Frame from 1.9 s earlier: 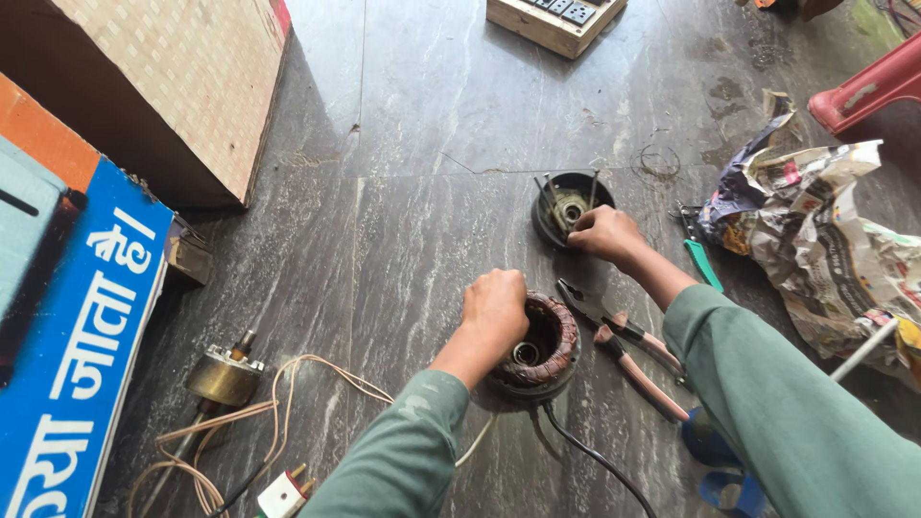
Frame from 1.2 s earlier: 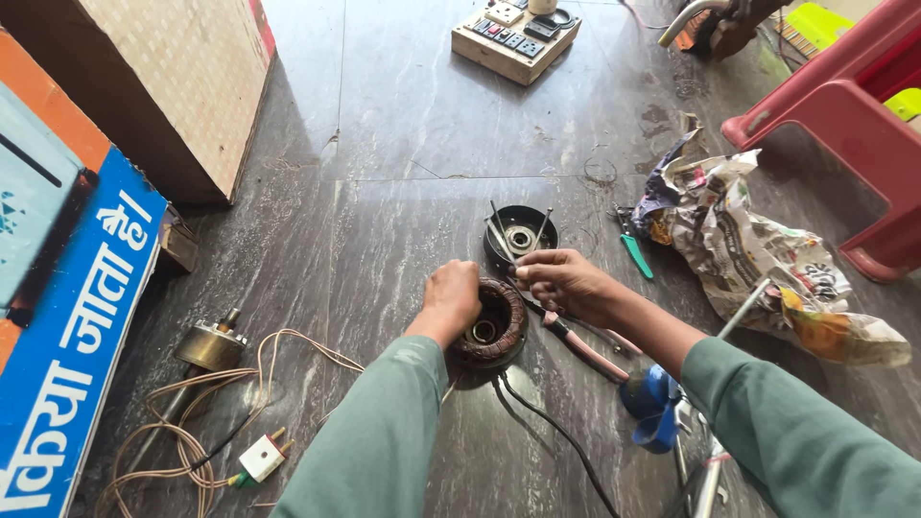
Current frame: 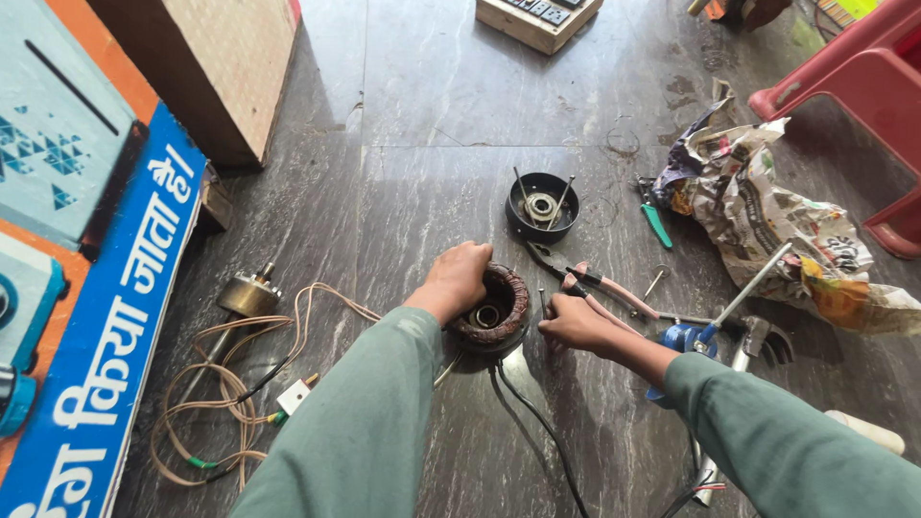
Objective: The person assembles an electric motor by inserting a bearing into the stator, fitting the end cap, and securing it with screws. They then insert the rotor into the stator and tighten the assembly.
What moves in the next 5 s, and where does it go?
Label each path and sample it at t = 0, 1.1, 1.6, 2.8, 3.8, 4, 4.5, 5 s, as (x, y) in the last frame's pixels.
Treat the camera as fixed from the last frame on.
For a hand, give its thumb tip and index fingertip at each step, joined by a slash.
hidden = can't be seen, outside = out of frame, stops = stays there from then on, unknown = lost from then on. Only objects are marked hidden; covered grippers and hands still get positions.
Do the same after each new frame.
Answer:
motor stator with copper windings and black housing: (489, 311) (486, 309) (490, 308) (473, 329) (475, 328) (473, 329) (491, 327) (481, 323)
long steel bolt: (543, 305) (562, 337) (544, 307) (540, 317) (519, 299) (541, 274) (551, 293) (541, 312)
left hand: (474, 278)/(484, 263) (470, 282)/(467, 270) (469, 282)/(469, 273) (448, 317)/(455, 279) (434, 308)/(454, 280) (436, 314)/(443, 286) (526, 352)/(476, 276) (503, 362)/(491, 271)
right hand: (539, 325)/(550, 320) (553, 303)/(559, 309) (544, 284)/(538, 298) (517, 297)/(503, 288) (526, 285)/(517, 295) (566, 229)/(554, 247) (593, 272)/(583, 275) (587, 294)/(573, 299)

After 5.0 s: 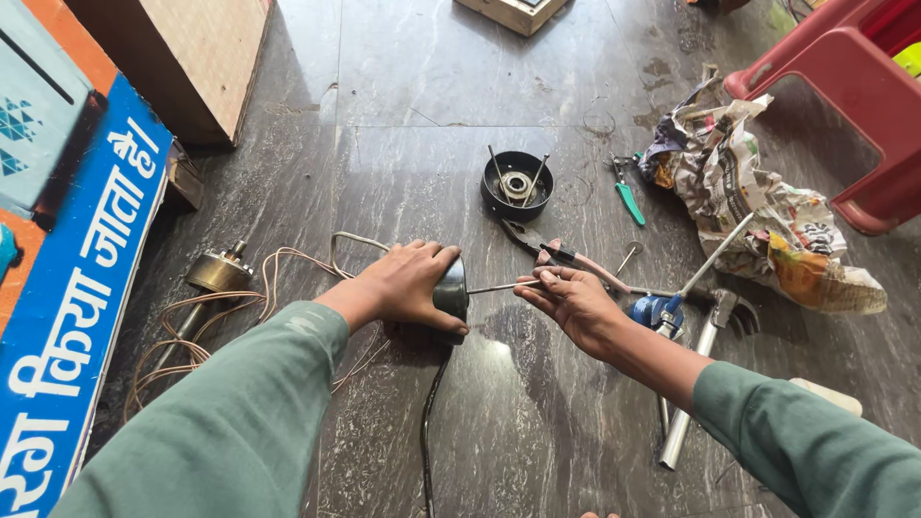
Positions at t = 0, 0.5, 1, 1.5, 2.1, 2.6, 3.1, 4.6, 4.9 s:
long steel bolt: (502, 288) (500, 281) (495, 285) (486, 285) (484, 287) (483, 289) (480, 292) (478, 282) (481, 282)
left hand: (460, 335)/(452, 247) (461, 331)/(451, 247) (451, 273)/(449, 251) (418, 229)/(413, 255) (407, 233)/(404, 263) (409, 233)/(404, 262) (412, 231)/(405, 261) (422, 235)/(414, 262) (426, 239)/(418, 261)
right hand: (546, 270)/(533, 275) (549, 267)/(536, 268) (537, 274)/(523, 276) (509, 279)/(497, 282) (501, 286)/(497, 292) (498, 292)/(495, 297) (494, 294)/(481, 298) (491, 288)/(482, 283) (495, 286)/(482, 280)

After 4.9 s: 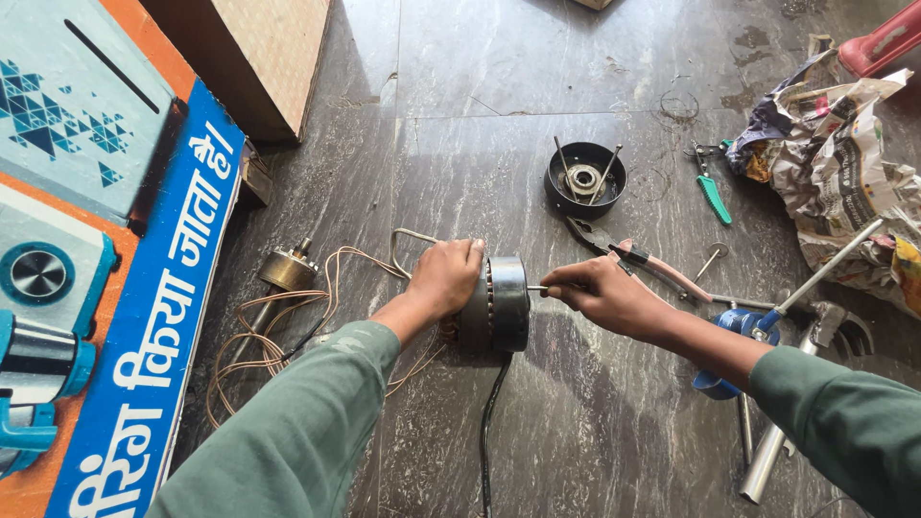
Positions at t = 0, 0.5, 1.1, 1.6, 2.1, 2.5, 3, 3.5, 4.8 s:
motor stator with copper windings and black housing: (489, 304) (494, 307) (494, 305) (498, 307) (501, 308) stops
long steel bolt: (538, 289) (537, 294) (549, 292) (551, 285) (553, 290) (556, 283) (548, 292) (557, 292) (560, 292)
left hand: (481, 241)/(472, 263) (503, 248)/(478, 265) (480, 244)/(483, 257) (485, 246)/(494, 255) (500, 254)/(503, 255) (498, 352)/(488, 254) (493, 347)/(498, 252) (460, 269)/(473, 258) (493, 345)/(496, 249)
right hand: (554, 295)/(540, 286) (535, 297)/(536, 300) (563, 295)/(579, 313) (560, 287)/(580, 298) (562, 293)/(585, 302) (569, 284)/(578, 289) (545, 291)/(555, 300) (567, 295)/(566, 308) (568, 283)/(564, 294)

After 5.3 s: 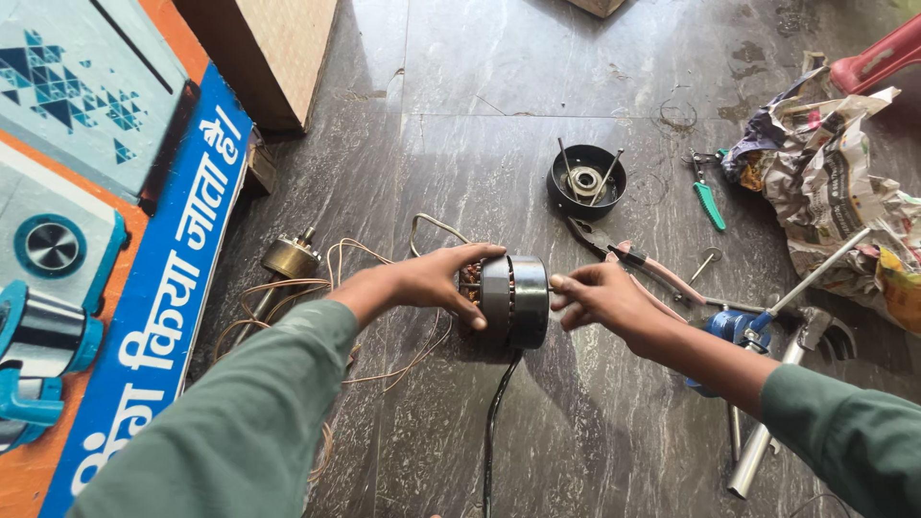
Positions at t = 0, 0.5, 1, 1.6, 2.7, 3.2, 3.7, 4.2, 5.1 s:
long steel bolt: (553, 288) (542, 292) (544, 290) hidden hidden hidden hidden (485, 309) (470, 298)
left hand: (479, 331)/(504, 248) (475, 334)/(508, 247) (477, 336)/(506, 247) (463, 337)/(544, 251) (484, 334)/(559, 261) (520, 323)/(537, 232) (479, 327)/(535, 234) (456, 327)/(537, 234) (532, 217)/(544, 204)
right hand: (558, 277)/(555, 293) (544, 290)/(546, 301) (543, 288)/(557, 298) (523, 343)/(550, 307) (538, 348)/(559, 286) (539, 371)/(565, 299) (519, 346)/(557, 252) (544, 302)/(553, 263) (590, 197)/(580, 190)

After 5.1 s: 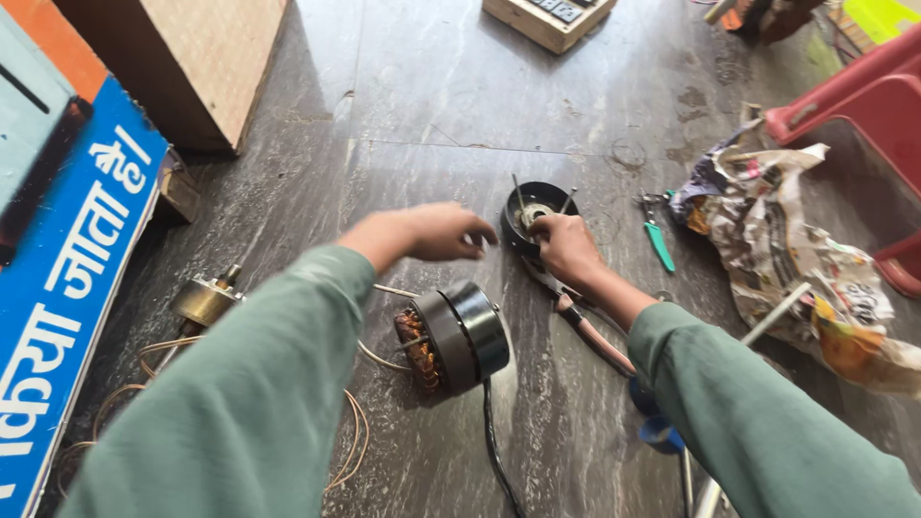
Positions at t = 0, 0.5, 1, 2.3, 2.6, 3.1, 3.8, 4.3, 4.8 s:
black round motor end cap: (538, 216) (538, 216) (538, 216) (589, 239) (564, 268) (608, 226) (621, 221) (637, 242) (643, 242)
long steel bolt: (520, 199) (530, 208) (524, 312) (493, 405) stops
left hand: (481, 257)/(494, 242) (514, 288)/(473, 296) (493, 280)/(473, 276) (510, 272)/(498, 260) (508, 284)/(497, 267) (507, 283)/(496, 266) (506, 270)/(495, 257) stops
right hand: (542, 235)/(531, 227) (530, 223)/(543, 225) (547, 322)/(550, 327) (596, 252)/(621, 228) (568, 308)/(578, 255) (621, 230)/(617, 236) (648, 242)/(647, 226) (665, 266)/(684, 241) (663, 268)/(719, 246)

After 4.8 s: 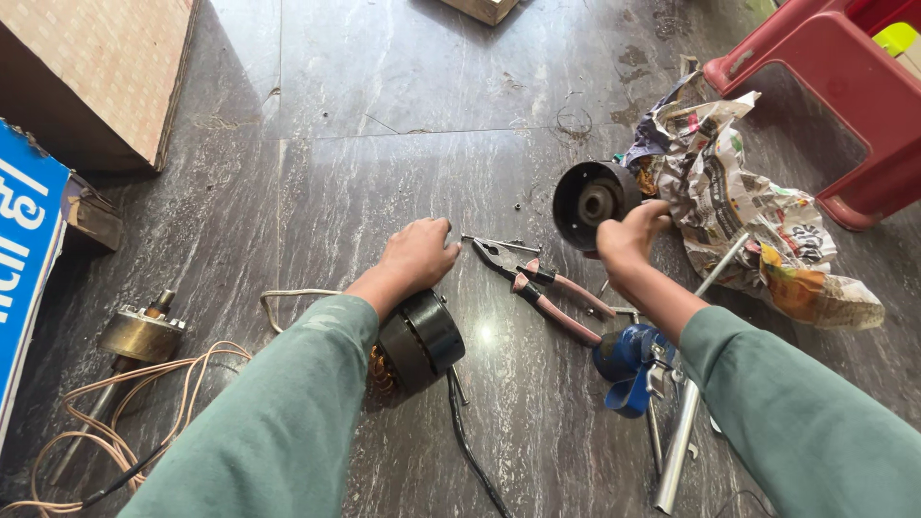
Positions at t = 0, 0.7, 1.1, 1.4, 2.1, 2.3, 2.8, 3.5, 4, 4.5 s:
black round motor end cap: (594, 204) (527, 304) (536, 345) (536, 343) (519, 335) (515, 322) (525, 308) stops
long steel bolt: (459, 386) (459, 386) (459, 386) (459, 386) (459, 386) (459, 386) (459, 386) (475, 360) (486, 364) (485, 358)
left hand: (459, 245)/(442, 237) (465, 308)/(458, 295) (452, 309)/(450, 292) (451, 305)/(442, 286) (455, 301)/(443, 286) (456, 301)/(445, 285) (458, 300)/(447, 283) (457, 299)/(445, 283) (456, 292)/(446, 280) (443, 274)/(427, 266)
right hand: (618, 227)/(668, 198) (552, 309)/(565, 283) (565, 356)/(550, 330) (568, 354)/(583, 329) (498, 382)/(518, 294) (499, 370)/(517, 283) (485, 380)/(498, 344) (492, 402)/(480, 389) (498, 401)/(505, 357) (492, 358)/(488, 351)

